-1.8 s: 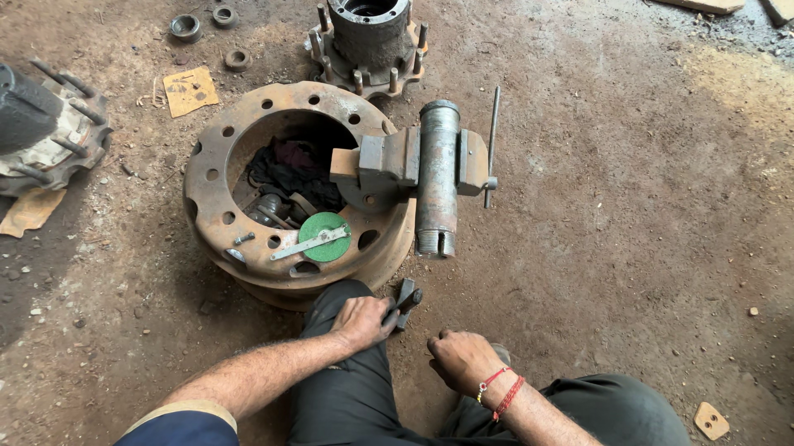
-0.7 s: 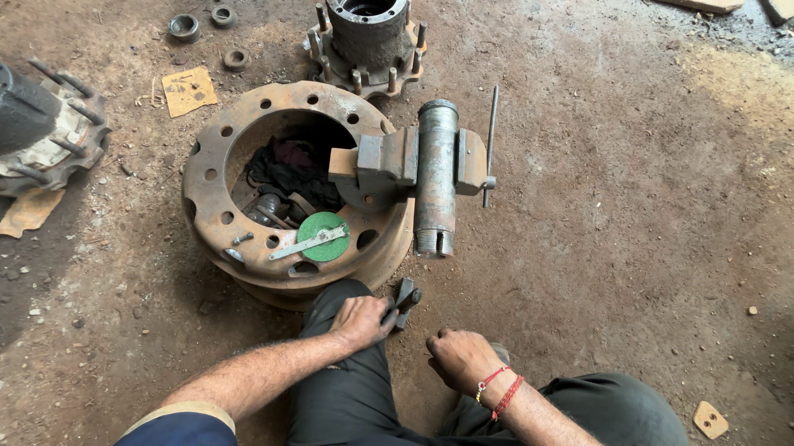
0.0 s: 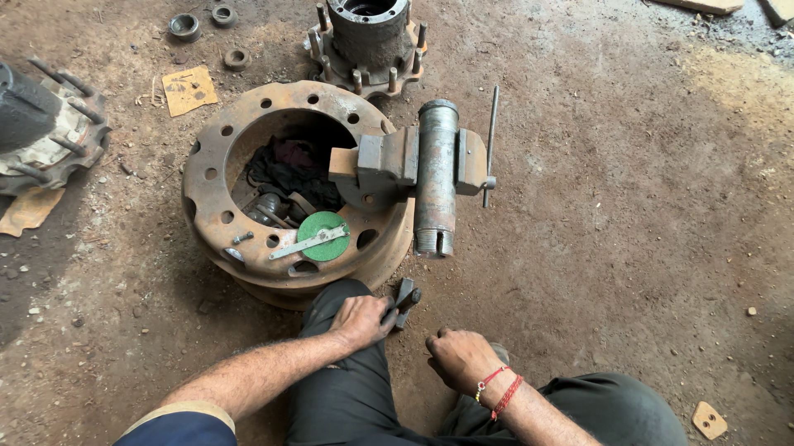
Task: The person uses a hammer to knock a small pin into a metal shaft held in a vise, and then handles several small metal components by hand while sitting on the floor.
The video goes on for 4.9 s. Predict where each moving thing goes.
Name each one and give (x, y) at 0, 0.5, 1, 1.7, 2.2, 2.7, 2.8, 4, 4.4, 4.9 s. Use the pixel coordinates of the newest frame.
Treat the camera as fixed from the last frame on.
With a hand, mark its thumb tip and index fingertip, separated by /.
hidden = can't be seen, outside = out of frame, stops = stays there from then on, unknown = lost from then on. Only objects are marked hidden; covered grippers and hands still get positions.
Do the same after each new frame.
right hand: (432, 364)/(440, 353) (431, 364)/(440, 353) (432, 364)/(440, 352) (431, 365)/(440, 354) (431, 365)/(438, 354) (430, 362)/(437, 354) (430, 361)/(437, 354) (441, 296)/(451, 241) (448, 282)/(455, 247) (446, 294)/(449, 249)

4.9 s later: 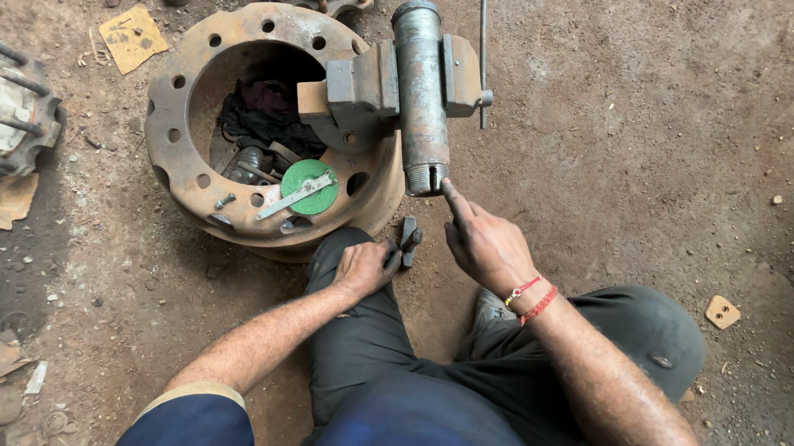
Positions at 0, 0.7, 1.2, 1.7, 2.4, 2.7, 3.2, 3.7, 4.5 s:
left hand: (399, 256)/(389, 252) (398, 256)/(388, 252) (398, 256)/(389, 253) (397, 257)/(389, 253) (397, 256)/(388, 254) (398, 254)/(387, 255) (383, 240)/(381, 232) (501, 173)/(495, 160) (538, 213)/(519, 206)
right hand: (449, 228)/(448, 177) (448, 223)/(453, 168) (434, 241)/(429, 181) (442, 240)/(432, 197) (426, 248)/(437, 246) (418, 273)/(426, 269) (420, 289)/(414, 282) (422, 282)/(418, 278) (490, 325)/(484, 312)

